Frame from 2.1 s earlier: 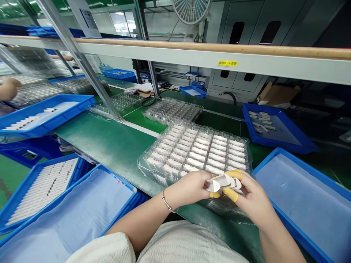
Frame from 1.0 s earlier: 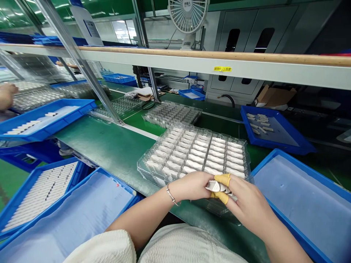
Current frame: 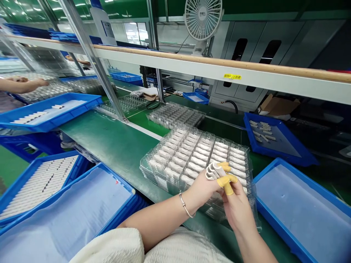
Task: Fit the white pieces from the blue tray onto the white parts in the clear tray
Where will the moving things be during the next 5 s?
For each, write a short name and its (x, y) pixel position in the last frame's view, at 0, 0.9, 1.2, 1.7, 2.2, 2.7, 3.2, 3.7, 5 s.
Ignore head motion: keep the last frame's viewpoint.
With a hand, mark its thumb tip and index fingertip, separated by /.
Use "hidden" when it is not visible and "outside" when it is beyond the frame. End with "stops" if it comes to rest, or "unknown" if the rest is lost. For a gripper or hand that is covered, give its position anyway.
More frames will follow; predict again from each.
bunch of white plastic pieces: (215, 172) (212, 183) (197, 170) (191, 175) (184, 161) (179, 155) (192, 163) (186, 169) (182, 160)
white plastic piece: hidden hidden (217, 175) (212, 180) (201, 165) (206, 140) hidden hidden hidden
white plastic piece: hidden hidden hidden hidden hidden hidden hidden (206, 168) (211, 138)
left hand: (235, 181)/(230, 166) (213, 182)/(212, 181) (208, 178)/(208, 168) (204, 182)/(206, 170) (195, 165)/(194, 167) (189, 156)/(191, 154) (194, 168)/(194, 168) (197, 171)/(199, 159) (192, 160)/(194, 156)
right hand: (225, 181)/(221, 173) (217, 183)/(216, 177) (227, 187)/(223, 184) (225, 193)/(217, 189) (207, 168)/(209, 169) (207, 143)/(207, 142) (196, 154)/(197, 155) (219, 176)/(213, 173) (212, 140)/(213, 139)

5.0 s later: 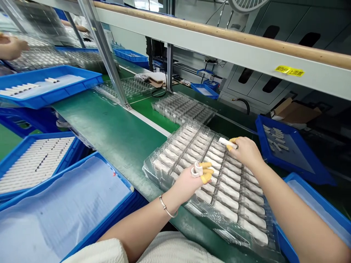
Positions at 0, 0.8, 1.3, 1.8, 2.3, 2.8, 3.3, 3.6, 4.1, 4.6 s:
bunch of white plastic pieces: (197, 170) (202, 173) (201, 183) (203, 200) (191, 172) (185, 167) (191, 165) (202, 173) (213, 184) (203, 165)
white plastic piece: (228, 143) (219, 144) hidden hidden hidden hidden hidden hidden hidden hidden
white plastic piece: hidden hidden (228, 183) (231, 198) (212, 174) (206, 132) (200, 134) hidden hidden hidden
left hand: (213, 175)/(212, 166) (214, 180)/(212, 170) (217, 192)/(220, 176) (220, 201)/(227, 188) (207, 175)/(206, 175) (200, 169)/(199, 168) (193, 171)/(197, 157) (200, 179)/(204, 162) (203, 188)/(207, 172) (200, 168)/(200, 164)
right hand: (229, 147)/(230, 145) (219, 147)/(217, 150) (241, 190)/(233, 188) (248, 209)/(238, 205) (219, 179)/(217, 172) (209, 134)/(209, 133) (202, 140)/(201, 142) (208, 176)/(206, 177) (228, 195)/(223, 192) (209, 167)/(208, 160)

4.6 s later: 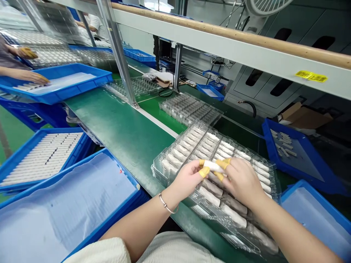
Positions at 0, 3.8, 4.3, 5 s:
bunch of white plastic pieces: hidden outside outside (333, 228)
right hand: (219, 169)/(218, 163) outside outside (323, 234)/(320, 227)

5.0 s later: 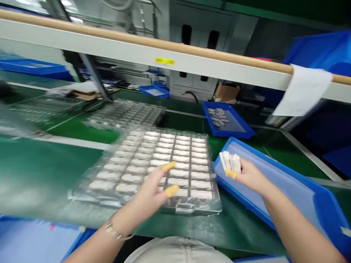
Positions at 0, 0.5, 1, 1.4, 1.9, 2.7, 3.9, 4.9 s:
bunch of white plastic pieces: (230, 163) (162, 194) (163, 197) (164, 199) (166, 201) (170, 201) (167, 196) (165, 197)
left hand: (176, 183)/(174, 165) (168, 211)/(173, 176) (168, 214)/(173, 184) (169, 215)/(176, 183) (172, 221)/(179, 195) (161, 187)/(182, 201) (166, 204)/(174, 188) (163, 197)/(167, 193)
right hand: (226, 170)/(227, 166) (164, 206)/(160, 201) (166, 201)/(164, 198) (169, 200)/(166, 203) (165, 206)/(158, 201) (172, 186)/(162, 188) (183, 178)/(175, 171) (172, 201)/(181, 203)

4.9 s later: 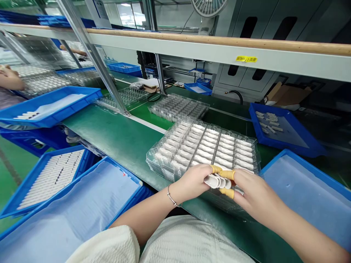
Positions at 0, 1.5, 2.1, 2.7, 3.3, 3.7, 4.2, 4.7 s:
bunch of white plastic pieces: (218, 182) (190, 169) (171, 148) (183, 156) (174, 159) (173, 159) (176, 160) (170, 151)
white plastic piece: hidden (206, 166) (195, 130) (183, 131) hidden hidden hidden hidden
white plastic piece: hidden hidden hidden hidden (195, 159) (193, 158) (186, 157) (192, 137)
left hand: (214, 181)/(218, 179) (196, 168)/(196, 163) (178, 151)/(178, 147) (180, 161)/(180, 162) (186, 163)/(186, 156) (186, 165)/(186, 156) (178, 157)/(181, 153) (174, 152)/(176, 143)
right hand: (226, 187)/(236, 193) (211, 167)/(206, 169) (198, 132)/(199, 132) (184, 159)/(184, 152) (202, 163)/(197, 155) (200, 160)/(198, 154) (190, 159)/(190, 162) (197, 136)/(197, 135)

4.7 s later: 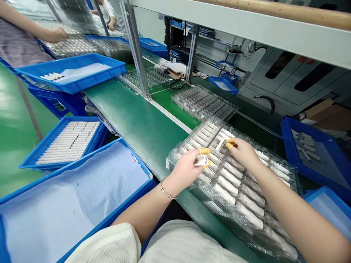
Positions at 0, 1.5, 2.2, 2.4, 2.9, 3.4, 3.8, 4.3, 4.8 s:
bunch of white plastic pieces: (201, 160) (196, 149) (207, 154) (221, 168) (212, 175) (211, 178) (206, 164) (204, 163) (230, 174)
white plastic piece: (220, 145) hidden (226, 138) hidden hidden hidden hidden hidden hidden
white plastic piece: hidden hidden hidden hidden (238, 177) (233, 187) (227, 153) (220, 146) hidden
left hand: (206, 163)/(210, 152) (213, 155)/(208, 147) (216, 163)/(212, 157) (222, 177)/(219, 172) (225, 186)/(225, 173) (218, 183)/(220, 180) (203, 167)/(210, 161) (198, 165)/(206, 156) (217, 179)/(219, 170)

